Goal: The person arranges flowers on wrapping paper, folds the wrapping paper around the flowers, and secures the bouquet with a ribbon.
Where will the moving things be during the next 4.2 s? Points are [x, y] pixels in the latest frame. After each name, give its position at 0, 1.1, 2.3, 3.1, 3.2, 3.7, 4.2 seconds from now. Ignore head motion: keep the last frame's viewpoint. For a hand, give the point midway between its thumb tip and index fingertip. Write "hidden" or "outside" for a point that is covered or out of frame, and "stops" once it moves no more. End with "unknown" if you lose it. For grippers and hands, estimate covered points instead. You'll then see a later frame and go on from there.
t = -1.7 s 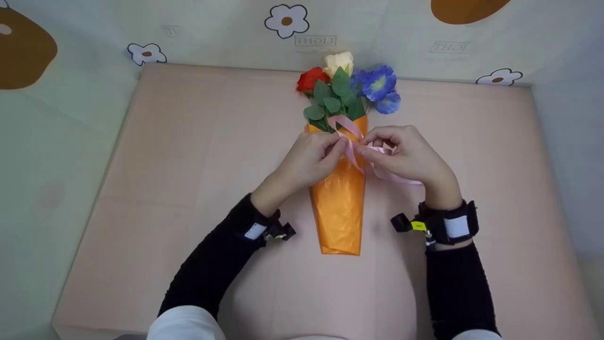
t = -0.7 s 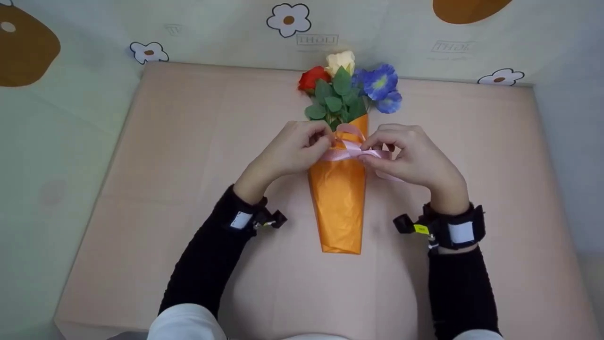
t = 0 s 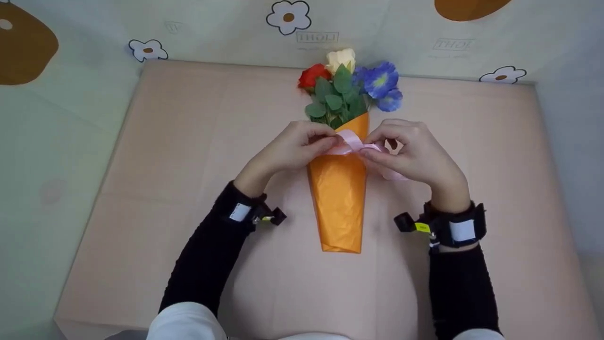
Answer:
pink satin ribbon: [349, 144] [350, 145] [352, 146] [345, 150] [346, 149] [341, 168] [338, 174]
left hand: [333, 148] [313, 141] [323, 149] [290, 129] [290, 132] [275, 165] [238, 181]
right hand: [362, 154] [364, 149] [359, 152] [369, 163] [376, 163] [383, 179] [418, 186]

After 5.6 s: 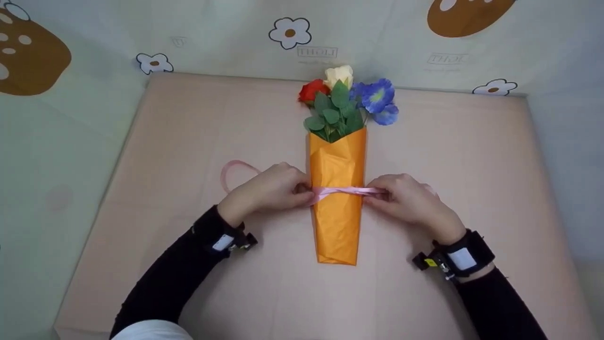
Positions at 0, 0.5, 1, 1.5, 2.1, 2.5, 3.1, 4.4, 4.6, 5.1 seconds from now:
left hand: [307, 202] [289, 200] [253, 193] [252, 193] [304, 188] [323, 200] [318, 198] [304, 205] [309, 212] [316, 214]
right hand: [361, 202] [369, 198] [396, 199] [400, 192] [363, 193] [350, 193] [360, 199] [368, 200] [367, 198] [370, 194]

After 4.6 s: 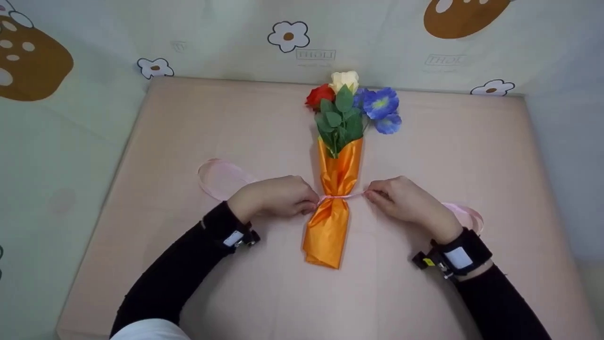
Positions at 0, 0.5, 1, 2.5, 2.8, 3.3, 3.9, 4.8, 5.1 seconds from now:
pink satin ribbon: [337, 196] [344, 201] [341, 198] [350, 197] stops
left hand: [307, 213] [314, 216] [309, 202] [307, 155] [327, 139] [323, 119] [329, 128] [334, 132] [338, 132]
right hand: [364, 199] [368, 196] [369, 202] [369, 175] [371, 176] [375, 178] [388, 179] stops

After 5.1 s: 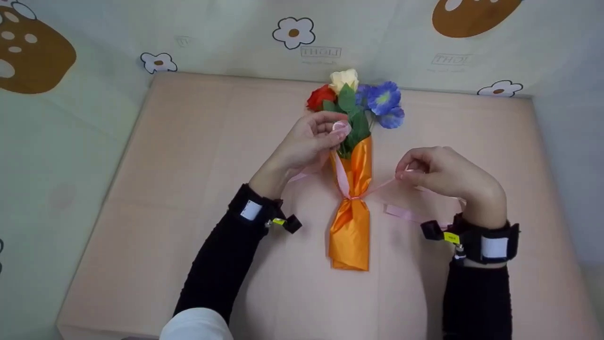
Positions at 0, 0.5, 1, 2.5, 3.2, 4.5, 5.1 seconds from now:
left hand: [342, 131] [343, 133] [341, 136] [352, 153] [349, 163] [355, 170] [321, 148]
right hand: [395, 181] [414, 178] [386, 159] [365, 145] [374, 146] [391, 156] [392, 153]

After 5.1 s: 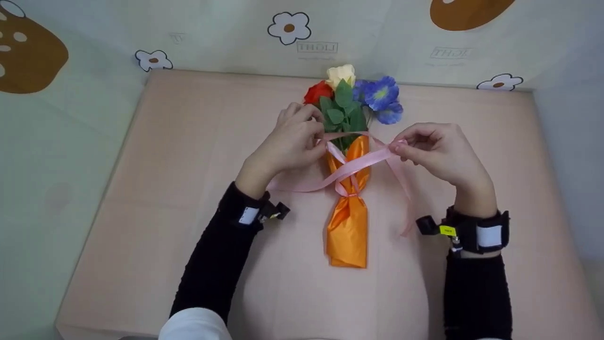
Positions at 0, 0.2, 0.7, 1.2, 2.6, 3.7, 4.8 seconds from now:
pink satin ribbon: [349, 185] [349, 184] [346, 185] [364, 182] [349, 194] [348, 189] [347, 189]
left hand: [318, 146] [302, 140] [243, 113] [360, 189] [355, 169] [345, 165] [352, 174]
right hand: [390, 149] [389, 150] [390, 149] [388, 148] [368, 163] [430, 145] [368, 151]

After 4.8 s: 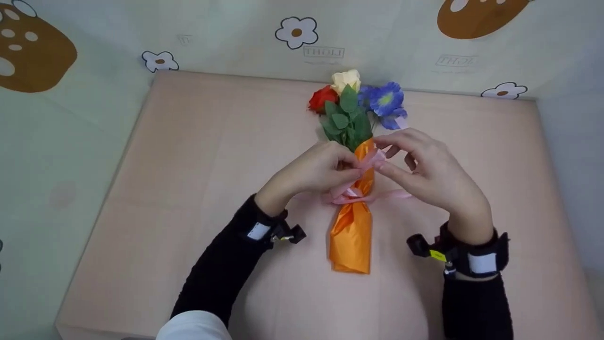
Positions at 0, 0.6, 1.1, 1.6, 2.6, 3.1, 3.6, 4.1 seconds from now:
pink satin ribbon: [352, 194] [353, 192] [354, 198] [364, 208] [361, 200] [352, 198] [345, 199] [344, 199]
left hand: [358, 179] [344, 177] [331, 188] [357, 207] [346, 191] [291, 185] [275, 186] [269, 187]
right hand: [374, 157] [398, 177] [397, 204] [390, 205] [396, 195] [417, 207] [425, 209] [432, 213]

